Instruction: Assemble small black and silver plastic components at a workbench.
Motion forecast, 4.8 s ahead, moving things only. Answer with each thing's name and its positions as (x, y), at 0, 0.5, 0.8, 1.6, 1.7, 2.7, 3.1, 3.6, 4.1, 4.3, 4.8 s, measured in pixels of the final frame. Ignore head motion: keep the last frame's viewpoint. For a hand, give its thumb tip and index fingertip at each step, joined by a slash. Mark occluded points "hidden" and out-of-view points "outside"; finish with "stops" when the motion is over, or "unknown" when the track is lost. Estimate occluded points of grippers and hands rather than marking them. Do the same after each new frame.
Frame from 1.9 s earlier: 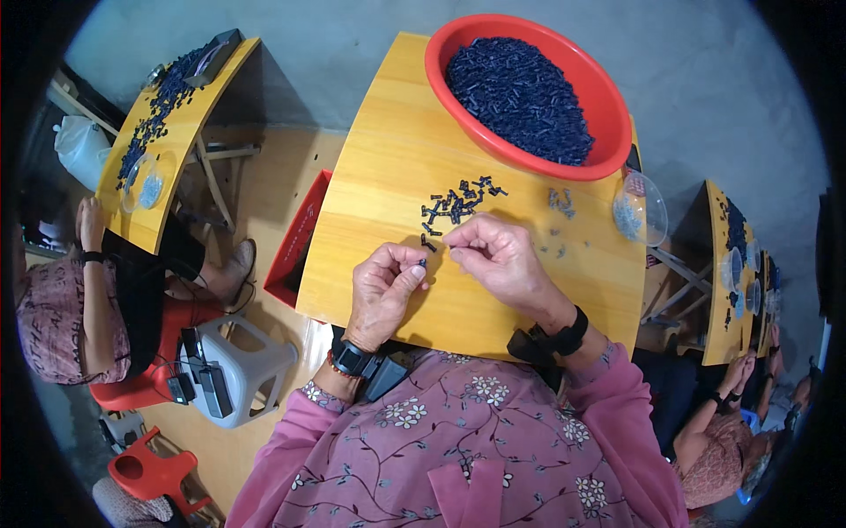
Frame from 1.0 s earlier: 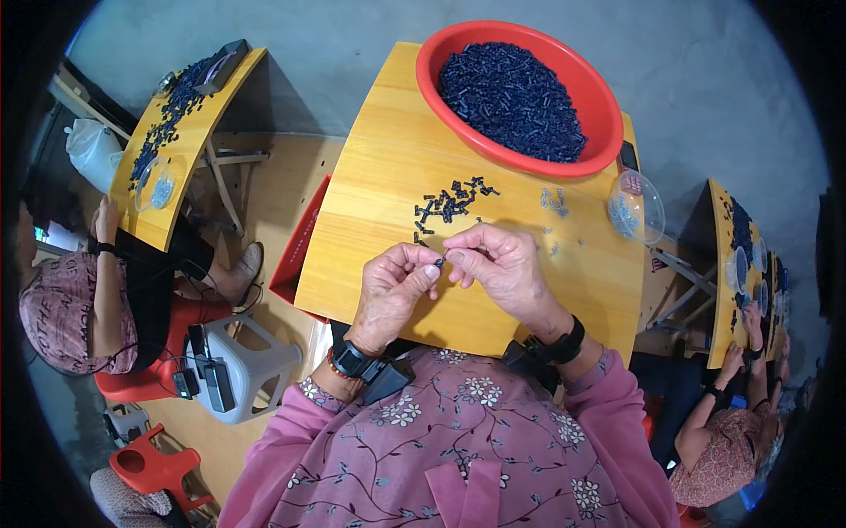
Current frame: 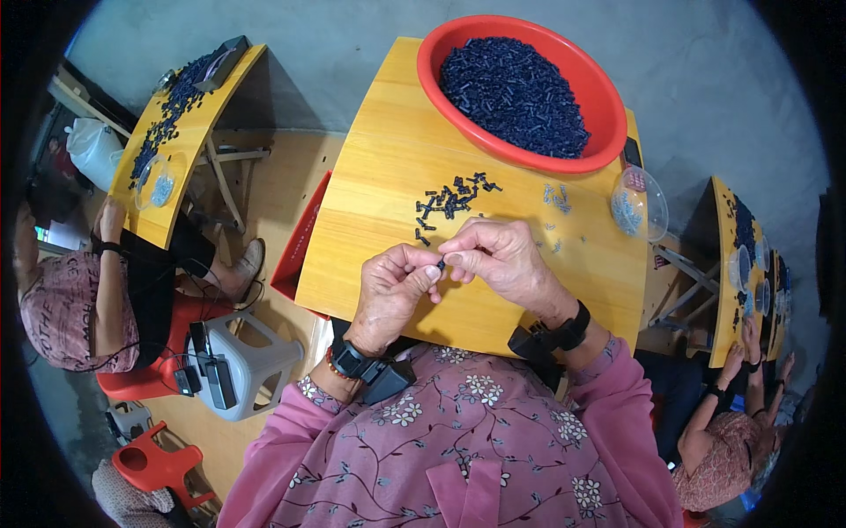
black plastic sleeve: (440, 267) (440, 271) (440, 263) (447, 269) (448, 270) (459, 273) hidden hidden hidden hidden hidden
left hand: (436, 268)/(438, 264) (437, 274)/(438, 273) (430, 264)/(436, 263) (438, 272)/(444, 276) (441, 273)/(445, 277) (450, 277)/(452, 275) (442, 281)/(444, 287) (295, 246)/(293, 245) (270, 247)/(264, 240) (288, 240)/(278, 230) (385, 239)/(381, 231)
right hand: (454, 255)/(445, 253) (455, 272)/(440, 267) (447, 283)/(443, 245) (445, 289)/(453, 273) (444, 289)/(453, 275) (458, 291)/(466, 279) (448, 300)/(462, 296) (452, 314)/(454, 289) (557, 246)/(556, 242) (544, 247)/(546, 246) (547, 246)/(549, 246)

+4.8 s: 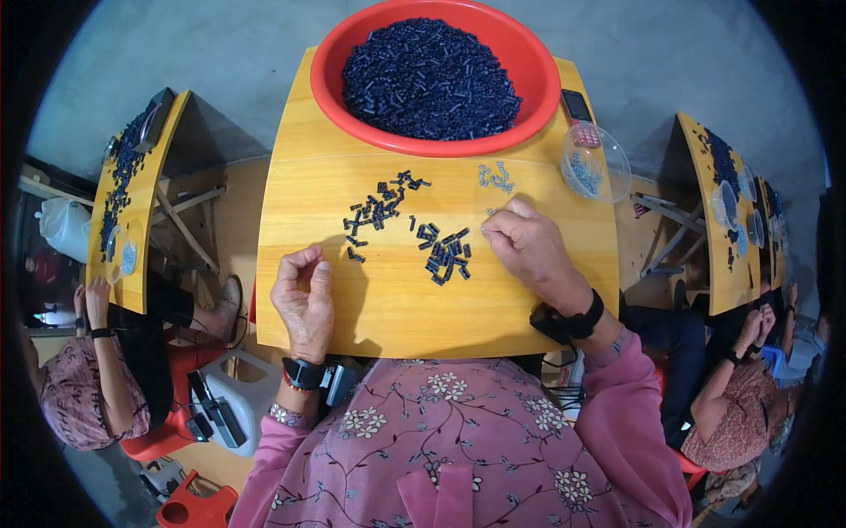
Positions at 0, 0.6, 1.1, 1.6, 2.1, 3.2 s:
left hand: (322, 264)/(317, 257) (335, 265)/(330, 258) (339, 267)/(334, 262) (341, 268)/(336, 261) (339, 269)/(336, 261) (420, 290)/(429, 281)
right hand: (493, 233)/(495, 232) (500, 226)/(504, 224) (499, 221)/(503, 217) (482, 242)/(477, 240) (474, 245)/(475, 244) (504, 284)/(500, 275)

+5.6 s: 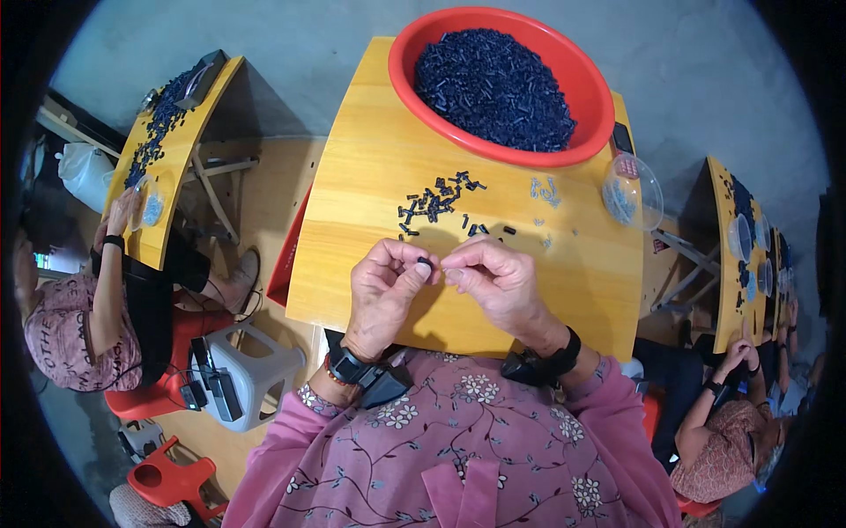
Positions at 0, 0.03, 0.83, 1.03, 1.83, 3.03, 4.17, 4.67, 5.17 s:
black plastic sleeve: (424, 261) (423, 261) (434, 269) (433, 268) (426, 277) (403, 273) (401, 267) (421, 269) (430, 270)
left hand: (428, 268)/(425, 256) (428, 267)/(424, 255) (438, 279)/(428, 265) (436, 278)/(426, 267) (424, 284)/(415, 277) (405, 280)/(397, 272) (403, 275)/(398, 264) (417, 276)/(418, 264) (427, 275)/(419, 272)
right hand: (450, 274)/(448, 270) (452, 273)/(450, 267) (448, 265)/(440, 262) (445, 264)/(440, 261) (444, 285)/(442, 283) (449, 263)/(438, 251) (436, 252)/(432, 246) (450, 257)/(438, 246) (444, 259)/(433, 248)

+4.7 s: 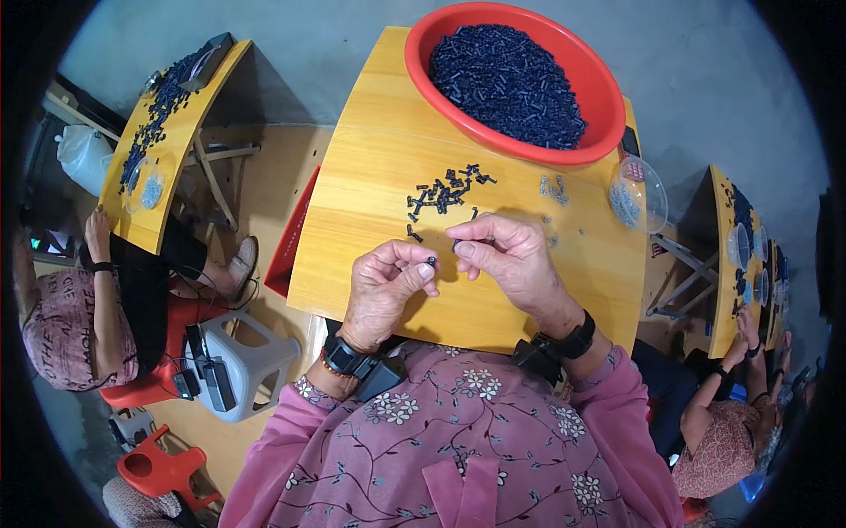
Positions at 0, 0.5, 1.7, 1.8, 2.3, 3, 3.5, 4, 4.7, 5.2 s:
small black plastic pin: (457, 243) (448, 249) (447, 264) (447, 265) hidden hidden hidden hidden hidden hidden
left hand: (427, 267)/(428, 256) (437, 267)/(429, 264) (438, 271)/(433, 271) (440, 270)/(434, 270) (435, 262)/(429, 257) (432, 268)/(436, 270) (421, 266)/(426, 272) (417, 273)/(421, 276) (288, 241)/(286, 236) (324, 234)/(319, 225)
right hand: (462, 250)/(450, 238) (456, 252)/(446, 241) (453, 267)/(439, 262) (459, 267)/(441, 260) (442, 275)/(440, 245) (437, 283)/(440, 262) (431, 287)/(443, 272) (427, 295)/(433, 282) (471, 297)/(472, 283) (523, 298)/(524, 288)

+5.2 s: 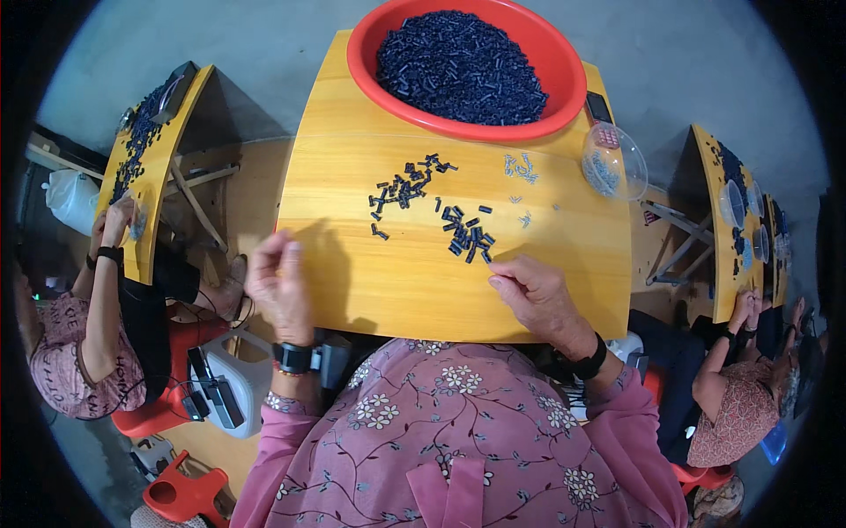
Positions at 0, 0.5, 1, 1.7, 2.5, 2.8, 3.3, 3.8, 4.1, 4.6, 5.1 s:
black plastic sleeve: hidden (452, 252) (451, 246) (427, 250) (396, 256) (396, 259) (389, 259) (394, 257) (402, 258) (407, 264) (407, 265)
left hand: (293, 244)/(287, 237) (440, 257)/(448, 251) (437, 257)/(439, 250) (390, 253)/(386, 247) (383, 252)/(386, 242) (383, 259)/(390, 252) (379, 256)/(386, 242) (376, 258)/(383, 254) (388, 262)/(390, 259) (399, 269)/(394, 263) (400, 271)/(397, 270)
right hand: (497, 284)/(497, 273) (526, 282)/(526, 274) (537, 236)/(533, 227) (544, 238)/(543, 231) (508, 242)/(503, 236) (457, 248)/(448, 240) (431, 262)/(426, 258) (418, 260)/(413, 251) (421, 258)/(418, 246) (422, 264)/(419, 257) (421, 268)/(416, 258)

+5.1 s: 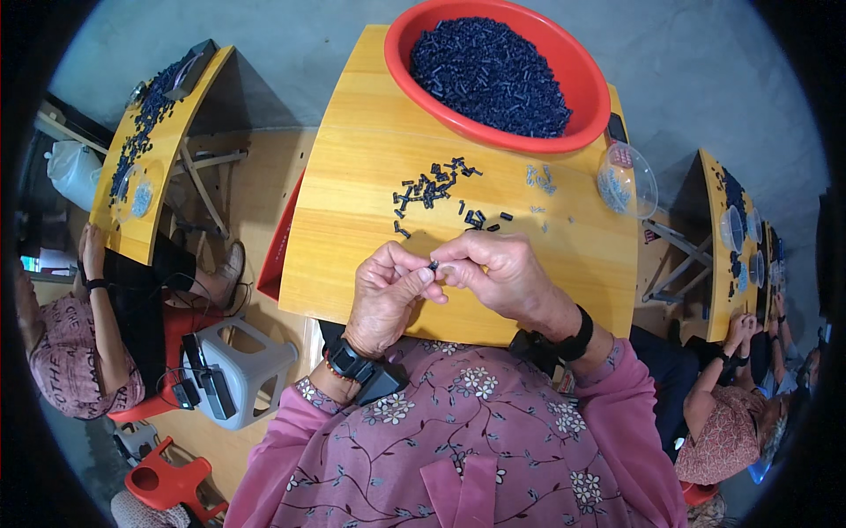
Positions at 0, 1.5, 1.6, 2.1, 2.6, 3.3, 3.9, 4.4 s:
black plastic sleeve: (432, 265) (433, 261) (426, 254) (339, 228) (380, 243) (432, 260) (435, 267) (431, 260)
left hand: (425, 270)/(421, 269) (425, 266)/(421, 264) (419, 258)/(415, 256) (338, 233)/(335, 222) (377, 245)/(375, 233) (424, 265)/(417, 261) stops
right hand: (447, 269)/(443, 259) (447, 260)/(440, 258) (449, 251)/(443, 250) (450, 249)/(442, 242) (451, 263)/(449, 263) (448, 255)/(440, 249) (453, 263)/(445, 259) (450, 262)/(447, 259)

